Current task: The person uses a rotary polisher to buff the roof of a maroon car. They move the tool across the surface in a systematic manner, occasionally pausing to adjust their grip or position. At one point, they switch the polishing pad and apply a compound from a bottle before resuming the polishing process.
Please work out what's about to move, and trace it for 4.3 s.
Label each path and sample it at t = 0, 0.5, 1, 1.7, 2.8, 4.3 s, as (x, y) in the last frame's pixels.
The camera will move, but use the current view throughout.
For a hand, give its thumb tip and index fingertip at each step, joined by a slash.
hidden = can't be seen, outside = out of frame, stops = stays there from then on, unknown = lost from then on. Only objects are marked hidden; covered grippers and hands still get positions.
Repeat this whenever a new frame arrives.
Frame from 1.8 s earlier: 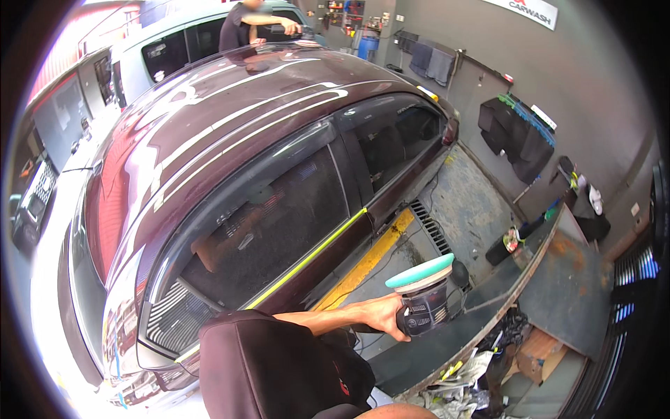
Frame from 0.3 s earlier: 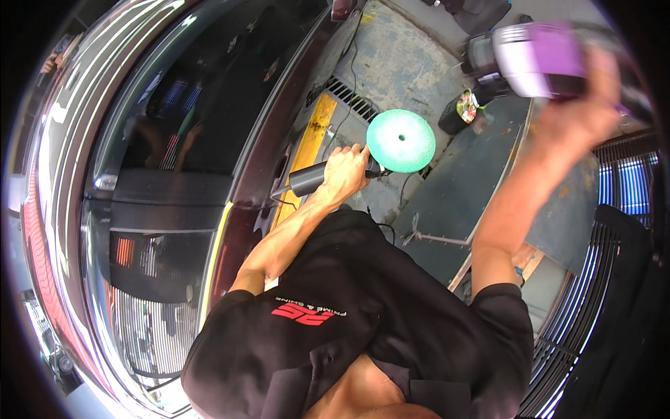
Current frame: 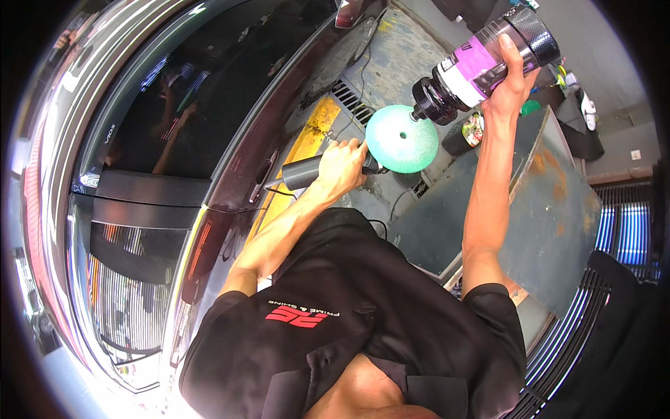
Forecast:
black rotary polisher with green pad: (361, 163) (359, 150) (349, 158) (319, 179) (263, 145) (248, 191)
black compound bottle with purple label: (486, 63) (490, 46) (471, 46) (465, 100) outside outside
left hand: (362, 176)/(358, 156) (363, 164)/(359, 142) (353, 170)/(352, 146) (326, 192)/(322, 167) (282, 151)/(268, 139) (278, 173)/(240, 191)
right hand: (502, 43)/(513, 35) (502, 24)/(503, 15) (489, 19)/(481, 8) (517, 70)/(489, 52) outside outside

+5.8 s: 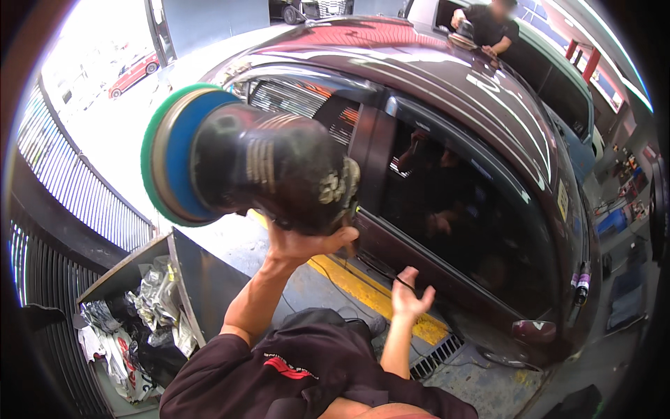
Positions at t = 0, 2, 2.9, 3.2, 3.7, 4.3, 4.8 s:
black rotary polisher with green pad: (274, 170) (242, 62) (347, 33) (371, 16) (375, 8) (302, 10) (269, 23)
left hand: (352, 234)/(328, 166) (228, 83)/(254, 69) (268, 39)/(274, 38) (271, 43)/(271, 40) (279, 50)/(279, 45) stops
right hand: (435, 287)/(421, 272) (191, 19)/(205, 6) (338, 45)/(355, 42) (363, 24)/(374, 27) (368, 12)/(377, 16) (301, 12)/(308, 13) (268, 24)/(277, 22)

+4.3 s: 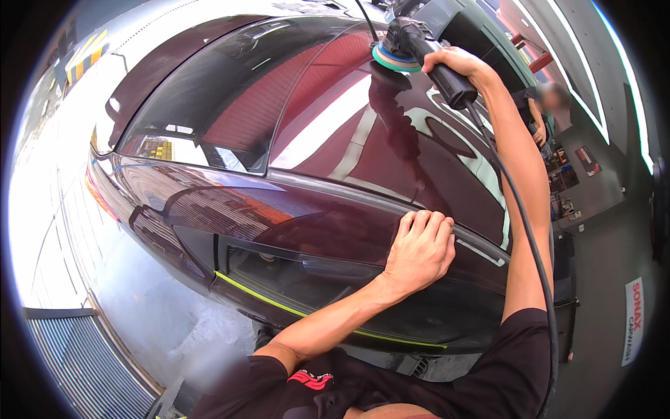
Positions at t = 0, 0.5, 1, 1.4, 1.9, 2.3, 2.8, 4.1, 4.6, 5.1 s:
black rotary polisher with green pad: (424, 57) (362, 67) (425, 152) (518, 220) (556, 251) (534, 244) (549, 193) (495, 234) (499, 235) (503, 233)
left hand: (449, 237)/(448, 222) (450, 236)/(448, 221) (421, 265)/(428, 255) (381, 246)/(385, 234) (414, 238)/(418, 227) (498, 243)/(507, 228) (474, 233)/(481, 215) (523, 175)/(515, 179) (520, 173)/(513, 174) (520, 165)/(515, 168)
right hand: (426, 67)/(429, 70) (381, 89)/(375, 68) (458, 210)/(456, 136) (528, 258)/(532, 210) (552, 280)/(560, 249) (531, 278)/(543, 238) (545, 205)/(547, 185) (521, 223)/(499, 222) (525, 206)/(496, 219) (521, 286)/(517, 246)

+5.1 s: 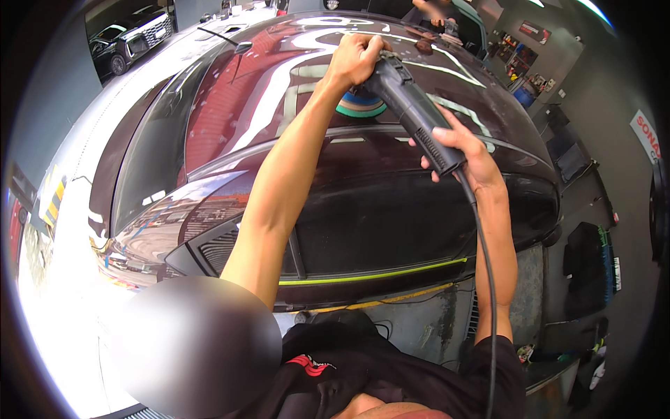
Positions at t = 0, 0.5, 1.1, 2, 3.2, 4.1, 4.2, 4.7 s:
black rotary polisher with green pad: (403, 103) (350, 98) (486, 122) (412, 105) (235, 128) (207, 152) (211, 152) (281, 130)
left hand: (377, 40)/(385, 47) (304, 37)/(322, 46) (464, 63)/(464, 66) (372, 49)/(374, 47) (175, 95)/(198, 88) (168, 103)/(191, 96) (173, 100)/(198, 93) (244, 55)/(272, 59)
right hand: (442, 132)/(428, 105) (404, 122)/(386, 95) (525, 149)/(511, 125) (464, 128)/(440, 99) (253, 119)/(240, 103) (224, 171)/(218, 134) (222, 183)/(220, 138) (306, 168)/(306, 116)

